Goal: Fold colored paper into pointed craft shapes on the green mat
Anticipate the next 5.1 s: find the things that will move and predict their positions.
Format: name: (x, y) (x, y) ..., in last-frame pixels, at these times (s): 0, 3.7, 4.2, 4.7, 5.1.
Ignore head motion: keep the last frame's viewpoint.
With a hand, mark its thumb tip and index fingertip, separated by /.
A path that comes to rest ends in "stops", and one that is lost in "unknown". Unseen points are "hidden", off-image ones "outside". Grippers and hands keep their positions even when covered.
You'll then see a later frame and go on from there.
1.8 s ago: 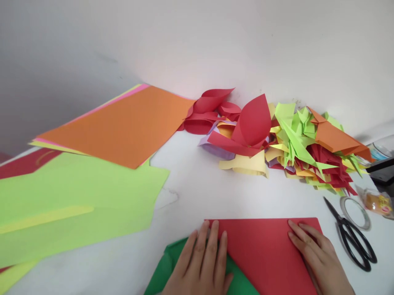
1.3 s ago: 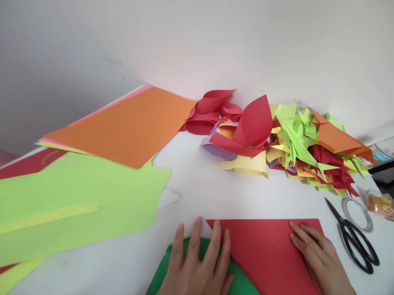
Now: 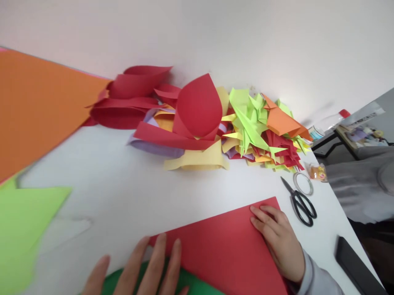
red paper sheet: (227, 247) (237, 246) (238, 248) stops

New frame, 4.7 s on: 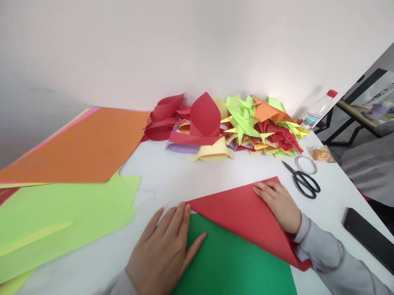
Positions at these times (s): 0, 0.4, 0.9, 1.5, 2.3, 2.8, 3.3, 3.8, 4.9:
red paper sheet: (246, 213) (246, 211) (247, 211) (246, 209) (246, 209) (247, 209) (246, 207) (245, 206) (237, 209)
left hand: (204, 234)/(190, 207) (202, 234)/(195, 210) (198, 226)/(198, 203) (199, 224)/(194, 201) (196, 223)/(193, 199) (197, 224)/(200, 204) (199, 231)/(207, 208) (204, 239)/(209, 211) unknown

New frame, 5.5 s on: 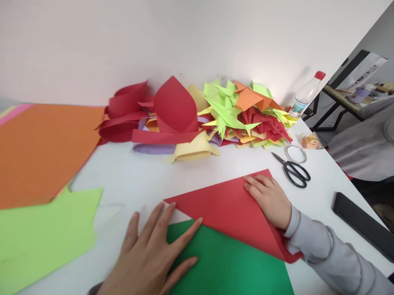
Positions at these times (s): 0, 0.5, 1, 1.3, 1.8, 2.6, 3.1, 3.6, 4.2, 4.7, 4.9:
left hand: (191, 254)/(199, 222) (204, 260)/(206, 227) (218, 269)/(216, 223) (220, 279)/(220, 229) (221, 280)/(224, 231) (225, 283)/(225, 232) (218, 271)/(222, 224) (219, 269)/(226, 229) (221, 270)/(223, 227) (221, 271)/(224, 230) (224, 278)/(226, 230)

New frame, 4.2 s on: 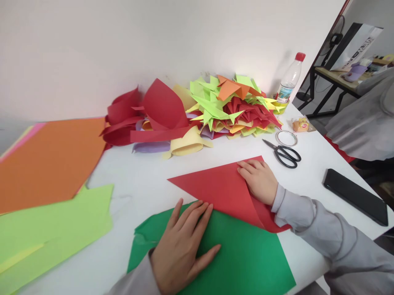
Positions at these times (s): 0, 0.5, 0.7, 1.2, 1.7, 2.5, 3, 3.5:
left hand: (218, 241)/(216, 206) (218, 242)/(218, 209) (221, 247)/(220, 209) (222, 252)/(220, 210) (222, 250)/(221, 213) (222, 250)/(223, 215) (220, 248)/(222, 213) (223, 250)/(225, 214)

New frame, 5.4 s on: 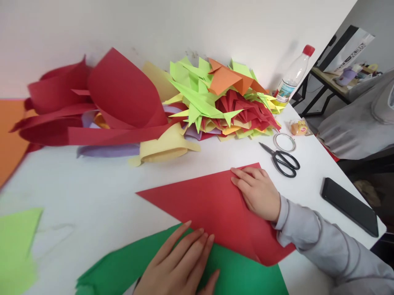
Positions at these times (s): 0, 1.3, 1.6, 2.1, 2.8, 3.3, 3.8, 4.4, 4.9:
left hand: (214, 264)/(216, 242) (221, 278)/(223, 244) (221, 285)/(223, 243) outside/(226, 246) outside/(231, 246) outside/(232, 246) outside/(234, 249) outside/(240, 251) outside/(240, 251)

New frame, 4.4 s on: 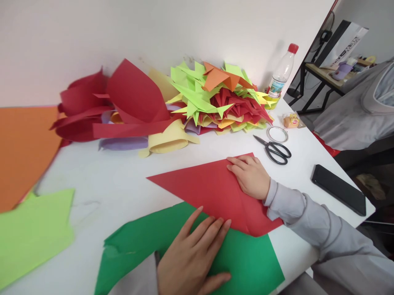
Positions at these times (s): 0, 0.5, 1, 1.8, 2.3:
left hand: (234, 275)/(234, 225) (237, 276)/(234, 224) (237, 285)/(236, 227) (243, 286)/(239, 231) (243, 287)/(244, 233)

